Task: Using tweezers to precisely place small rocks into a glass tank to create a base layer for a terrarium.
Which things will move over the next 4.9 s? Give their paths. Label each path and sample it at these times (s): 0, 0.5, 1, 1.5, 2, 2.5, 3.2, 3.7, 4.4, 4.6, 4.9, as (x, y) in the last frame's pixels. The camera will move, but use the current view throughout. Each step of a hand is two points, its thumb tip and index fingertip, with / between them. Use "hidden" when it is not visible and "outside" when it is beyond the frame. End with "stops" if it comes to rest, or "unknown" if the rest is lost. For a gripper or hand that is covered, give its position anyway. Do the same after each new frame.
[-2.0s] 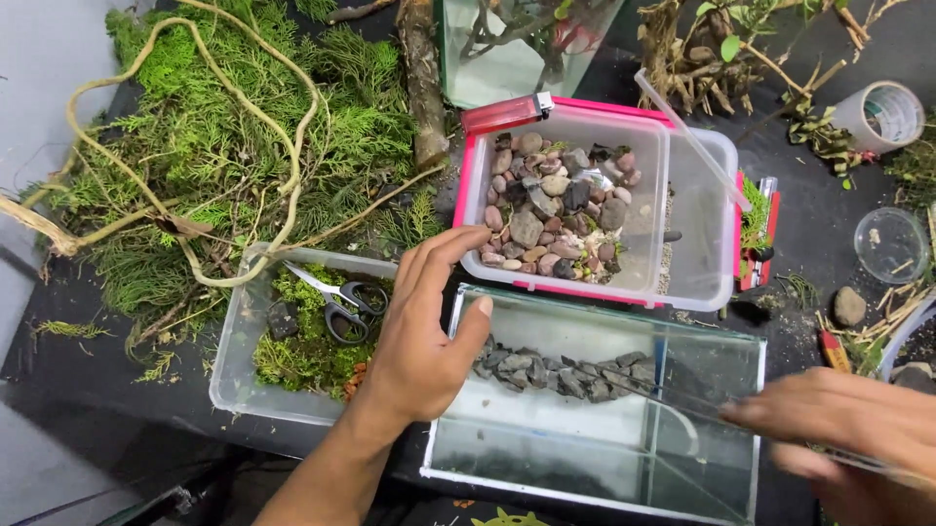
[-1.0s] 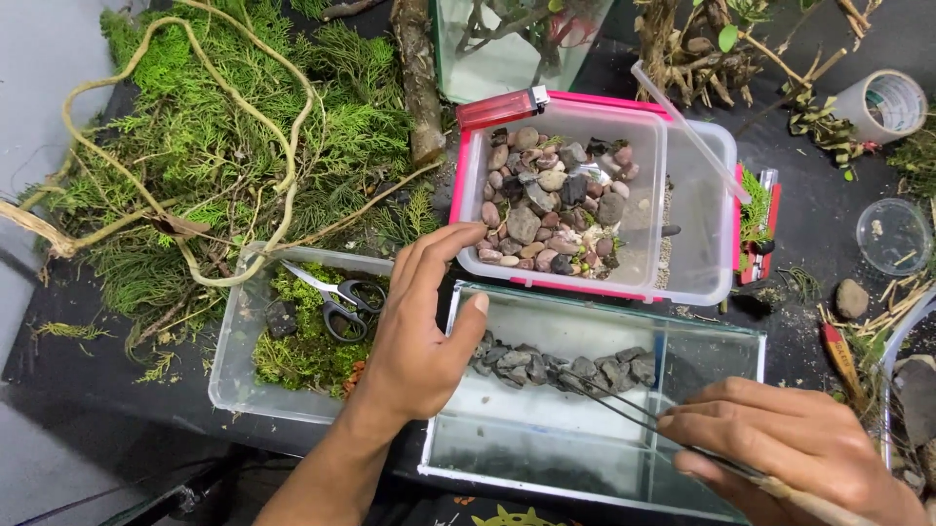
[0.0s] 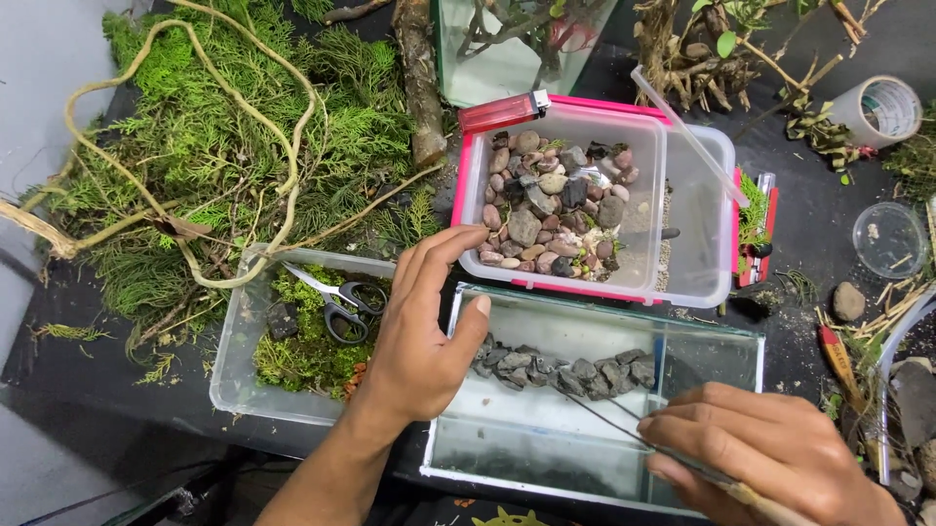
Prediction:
long metal tweezers: (687, 463) (687, 412) (701, 412) (704, 408) (699, 395) (710, 402) (700, 394) (704, 393) (703, 392) (709, 396) (735, 394)
right hand: (644, 459)/(646, 432) (644, 406)/(634, 386) (657, 411)/(644, 388) (661, 408)/(641, 386) (659, 396)/(642, 377) (671, 404)/(650, 385) (659, 396)/(647, 374) (660, 394)/(647, 373) (659, 394)/(647, 373) (666, 395)/(653, 374) (691, 391)/(673, 368)

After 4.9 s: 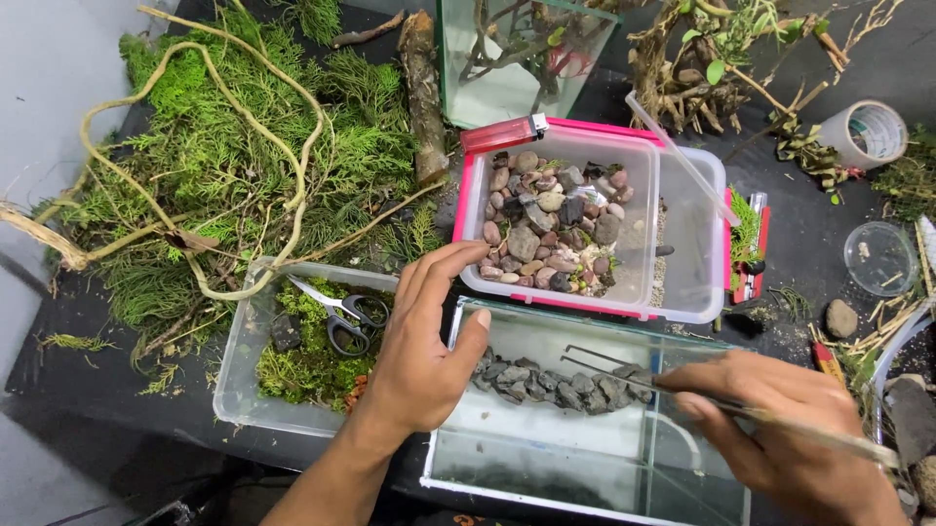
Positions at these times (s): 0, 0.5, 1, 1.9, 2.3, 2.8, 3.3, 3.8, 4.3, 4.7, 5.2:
long metal tweezers: (727, 408) (810, 363) (806, 322) (764, 260) (754, 254) (724, 244) (760, 249) (783, 272) (767, 233) (769, 253) (772, 218)
left hand: (481, 314)/(484, 250) (482, 317)/(484, 252) (484, 323)/(488, 252) (489, 303)/(488, 241) stops
right hand: (685, 404)/(667, 382) outside/(902, 373) outside/(879, 333) (819, 234)/(774, 246) (848, 253)/(778, 251) (760, 251)/(727, 235) (780, 245)/(747, 229) (852, 245)/(794, 254) (753, 224)/(719, 202) (790, 239)/(743, 240) (800, 205)/(766, 199)

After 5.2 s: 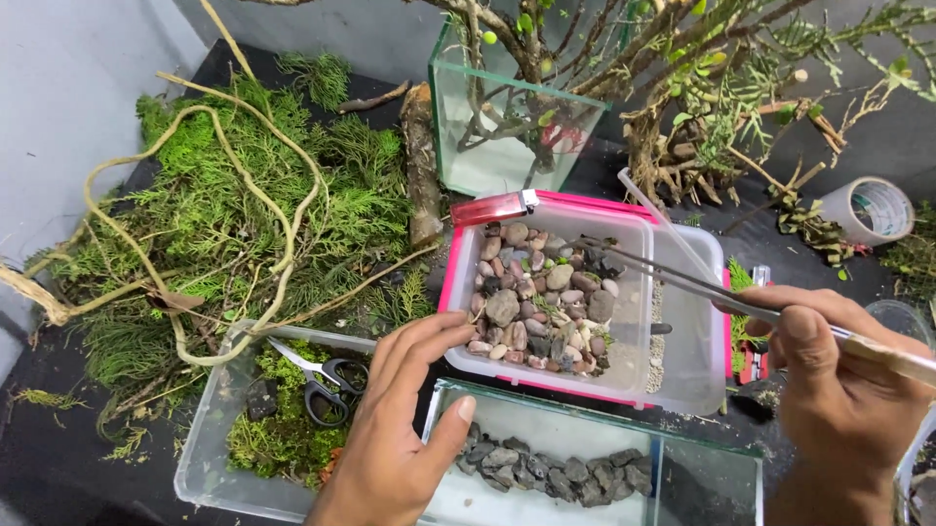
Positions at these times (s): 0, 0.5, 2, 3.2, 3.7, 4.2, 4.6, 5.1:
long metal tweezers: (768, 313) (762, 323) (723, 292) (710, 278) (712, 310) (765, 268) (814, 285) (855, 369)
right hand: (797, 304)/(761, 291) (761, 308)/(728, 293) (752, 299)/(722, 281) (831, 320)/(778, 285) (758, 333)/(722, 305) (929, 350)/(880, 314) outside (888, 360)/(859, 351)

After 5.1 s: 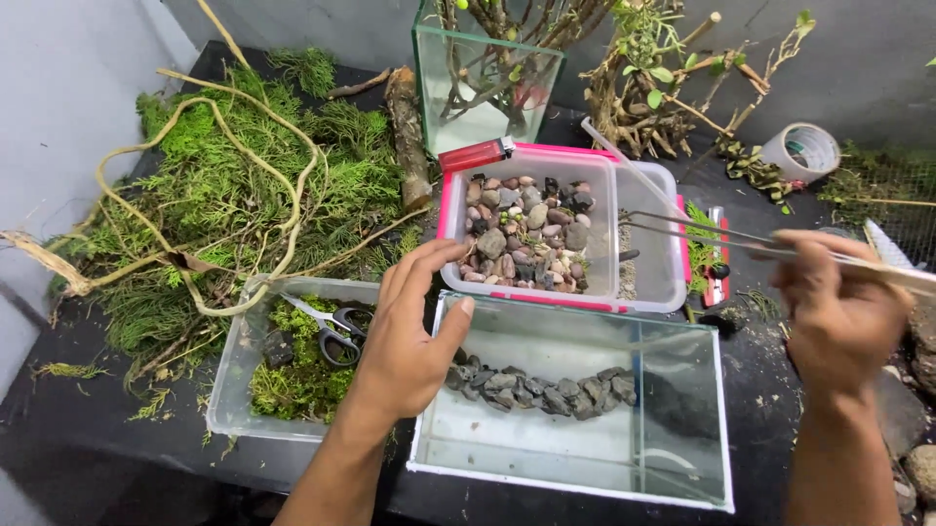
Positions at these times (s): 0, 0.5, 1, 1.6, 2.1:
long metal tweezers: (782, 251) (842, 233) (781, 311) (750, 313) (750, 313)
left hand: (468, 301)/(463, 248) (470, 302)/(467, 248) (469, 302)/(462, 248) (415, 276)/(418, 235) (277, 286)/(265, 267)
right hand: (805, 236)/(784, 236) (899, 348)/(919, 330) (780, 337)/(768, 318) (760, 364)/(745, 325) (780, 329)/(783, 288)

